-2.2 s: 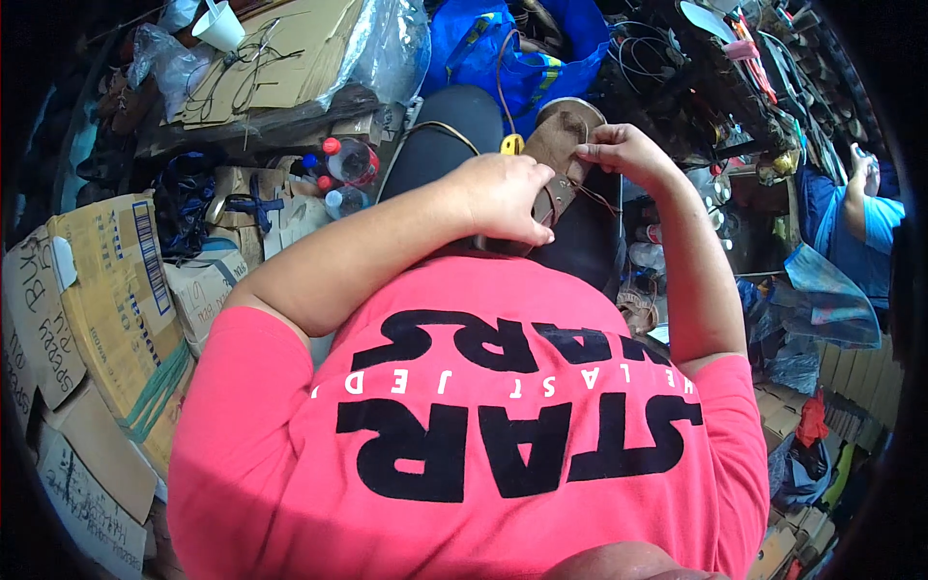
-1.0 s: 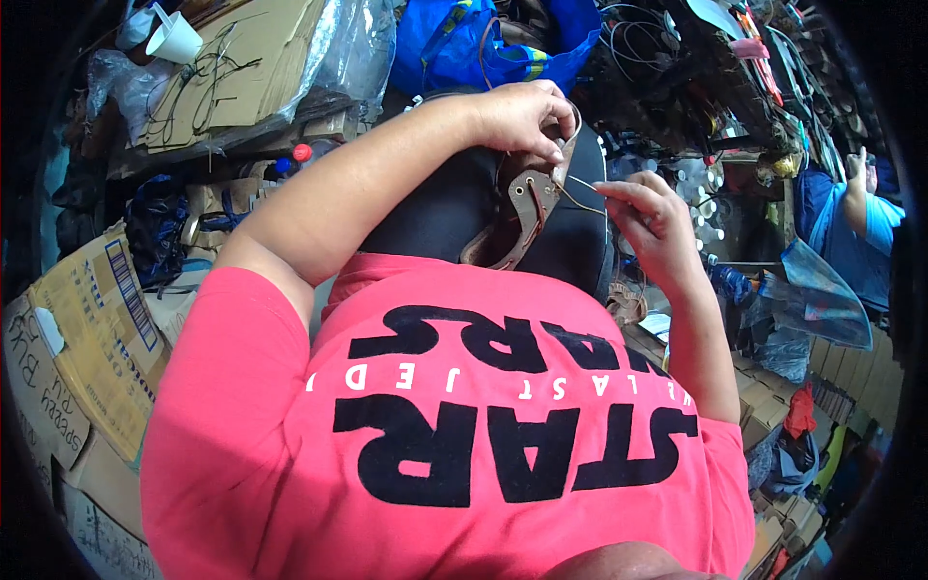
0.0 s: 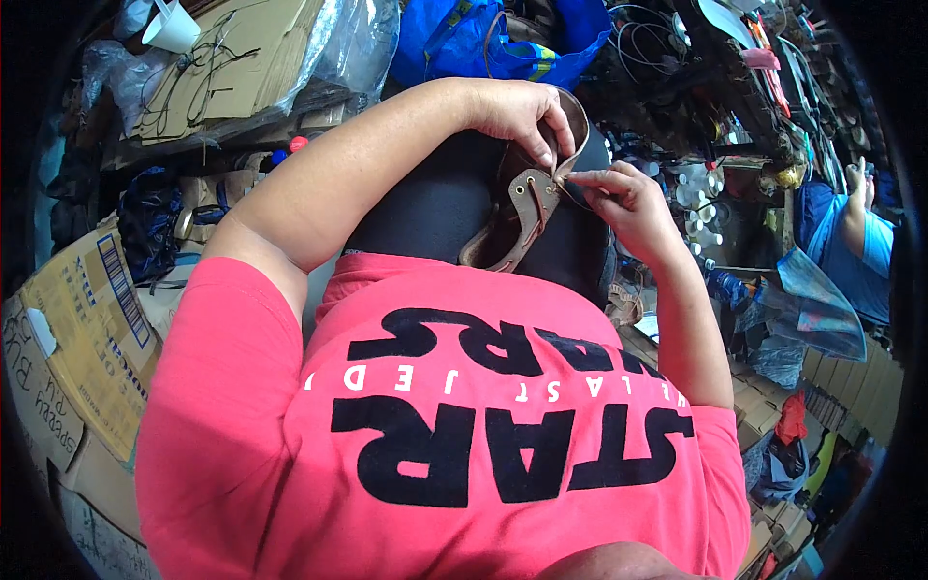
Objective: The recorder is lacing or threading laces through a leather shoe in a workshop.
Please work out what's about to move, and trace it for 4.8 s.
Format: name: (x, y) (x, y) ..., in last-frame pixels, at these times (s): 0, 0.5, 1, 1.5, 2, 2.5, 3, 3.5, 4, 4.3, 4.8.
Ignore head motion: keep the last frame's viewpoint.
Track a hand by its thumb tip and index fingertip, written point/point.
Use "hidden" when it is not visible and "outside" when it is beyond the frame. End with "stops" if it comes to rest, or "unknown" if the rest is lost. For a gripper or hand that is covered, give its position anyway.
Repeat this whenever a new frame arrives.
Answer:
long tan leather lace: (563, 183) (531, 166) (541, 169) (553, 177) (553, 177) (552, 178) (549, 178) (567, 180) (584, 170) (558, 173) (553, 174)
left hand: (547, 167)/(566, 160) (515, 113)/(548, 108) (501, 160)/(517, 156) (509, 160)/(528, 161) (512, 165)/(530, 165) (512, 169)/(528, 160) (527, 175)/(529, 164) (521, 166)/(516, 158) (529, 168)/(531, 163) (525, 167)/(526, 163) (386, 119)/(390, 118)
right hand: (591, 196)/(578, 179) (574, 192)/(567, 178) (584, 202)/(565, 179) (587, 184)/(569, 173) (589, 191)/(565, 174) (570, 195)/(563, 170) (555, 180)/(558, 174) (578, 192)/(585, 189) (613, 151)/(621, 145) (576, 179)/(575, 177) (701, 189)/(696, 185)

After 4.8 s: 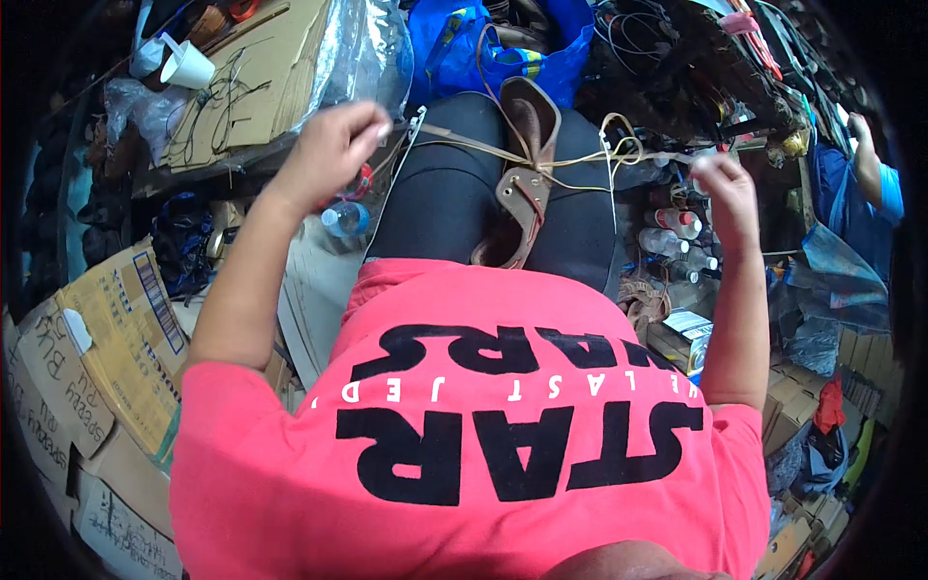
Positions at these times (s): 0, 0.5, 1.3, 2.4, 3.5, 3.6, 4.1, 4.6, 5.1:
long tan leather lace: (545, 165) (562, 173) (561, 172) (565, 169) (553, 169) (553, 169) (540, 161) (541, 164) (545, 167)
left hand: (390, 134)/(394, 133) (296, 101)/(300, 91) (370, 113)/(368, 121) (551, 167)/(552, 157) (535, 172)/(559, 169) (534, 172)/(556, 169) (531, 153)/(552, 141) (424, 108)/(430, 109) (385, 77)/(381, 108)
right hand: (702, 166)/(698, 163) (696, 221)/(691, 209) (640, 207)/(651, 206) (587, 169)/(580, 161) (580, 178)/(563, 174) (578, 175)/(563, 173) (557, 166)/(557, 162) (596, 146)/(603, 153) (653, 138)/(652, 174)

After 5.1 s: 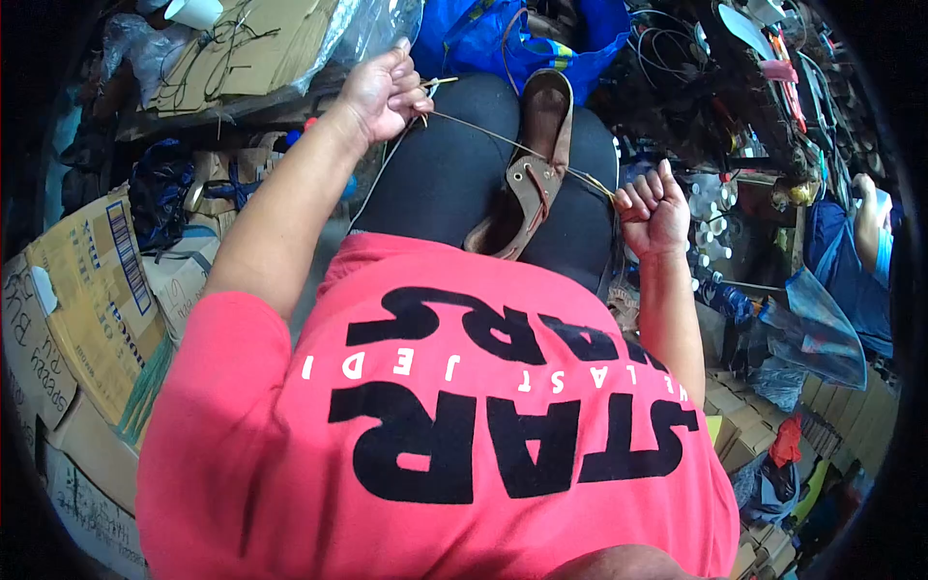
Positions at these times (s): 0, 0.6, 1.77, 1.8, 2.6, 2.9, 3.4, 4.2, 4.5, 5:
brown leather shoe: (536, 167) (549, 162) (553, 183) (552, 182) (545, 179) stops
long tan leather lace: (557, 165) (467, 111) (467, 111) (467, 111) (578, 194) (575, 188) (572, 183) (550, 157) (559, 168) (565, 177)
left hand: (405, 43)/(396, 75) (532, 230)/(529, 151) (584, 166)/(591, 129) (585, 167)/(592, 129) (574, 160)/(581, 157) (570, 158)/(581, 159) (563, 169)/(580, 156) (513, 158)/(528, 154) (522, 165)/(537, 163) (521, 153)/(540, 158)
right hand: (668, 158)/(660, 193) (570, 142)/(583, 88) (583, 206)/(597, 208) (586, 210)/(600, 212) (605, 204)/(595, 187) (600, 198)/(590, 183) (593, 194)/(584, 177) (583, 203)/(574, 181) (589, 199)/(578, 179) (598, 190)/(579, 175)

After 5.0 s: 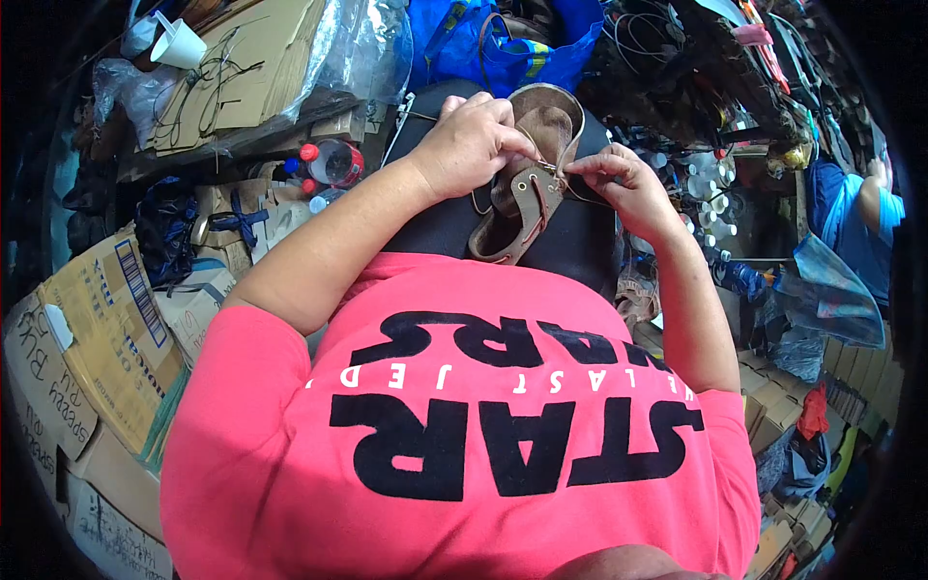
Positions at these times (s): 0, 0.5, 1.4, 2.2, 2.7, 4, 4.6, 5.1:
left hand: (511, 155)/(530, 158) (522, 158)/(536, 160) (535, 159)/(537, 153) (535, 156)/(536, 155) (521, 159)/(522, 159) (148, 63)/(142, 57) (446, 114)/(436, 117) (500, 124)/(528, 79)
right hand: (593, 182)/(571, 170) (586, 182)/(567, 167) (567, 182)/(566, 168) (594, 202)/(599, 195) (614, 157)/(620, 152) (720, 274)/(723, 267) (609, 197)/(619, 189) (660, 212)/(657, 196)

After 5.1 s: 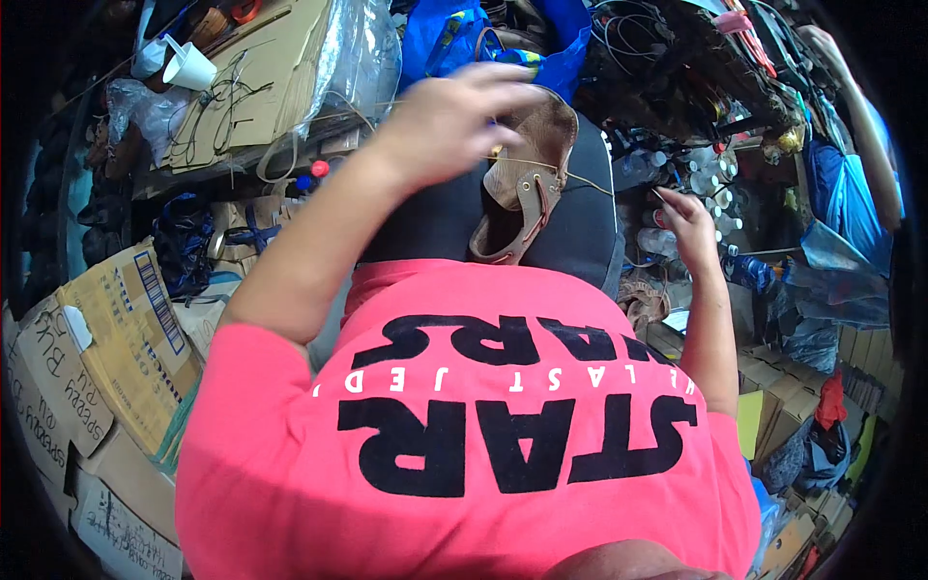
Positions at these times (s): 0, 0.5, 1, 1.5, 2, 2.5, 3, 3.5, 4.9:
brown leather shoe: (529, 174) (529, 177) (533, 178) (535, 180) (532, 178) (532, 173) (532, 173) (532, 173) (541, 158)
long tan leather lace: (577, 178) (564, 165) (558, 166) (546, 168) (534, 163) (539, 166) (537, 165) (544, 167) (569, 190)
left hand: (498, 131)/(521, 87) (545, 169)/(541, 157) (549, 166)/(549, 164) (537, 172)/(556, 167) (535, 151)/(554, 145) (448, 149)/(454, 131) (397, 64)/(405, 96) (352, 139)/(354, 137) (497, 212)/(509, 184)
right hand: (663, 210)/(659, 194) (589, 165)/(585, 156) (580, 170)/(573, 161) (582, 183)/(567, 174) (566, 170)/(560, 165) (578, 187)/(589, 178) (660, 138)/(653, 171) (668, 200)/(668, 182) (570, 141)/(578, 145)

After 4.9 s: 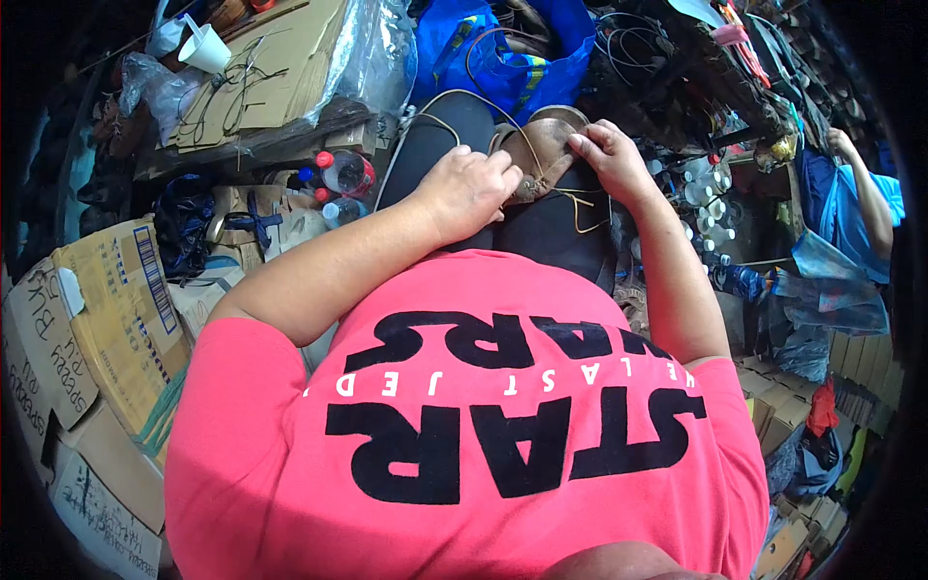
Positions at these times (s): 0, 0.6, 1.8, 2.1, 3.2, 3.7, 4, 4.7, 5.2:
brown leather shoe: (539, 157) (558, 151) (542, 152) (529, 164) (535, 166) (536, 166) (536, 164) (533, 160) (532, 158)
long tan leather lace: (560, 190) (560, 190) (560, 190) (560, 190) (553, 146) (551, 140) (548, 138) (542, 138) (541, 132)
left hand: (495, 207)/(507, 180) (541, 205)/(533, 178) (537, 207)/(524, 171) (555, 145)/(561, 118) (551, 145)/(562, 146) (557, 146)/(565, 146) (556, 150)/(564, 148) (539, 134)/(548, 115) (497, 123)/(491, 114)
right hand: (567, 141)/(574, 146) (577, 146)/(583, 153) (564, 141)/(566, 134) (570, 170)/(564, 155) (595, 179)/(581, 165) (588, 185)/(575, 168) (584, 179)/(572, 165) (571, 169)/(566, 159) (577, 177)/(564, 163)

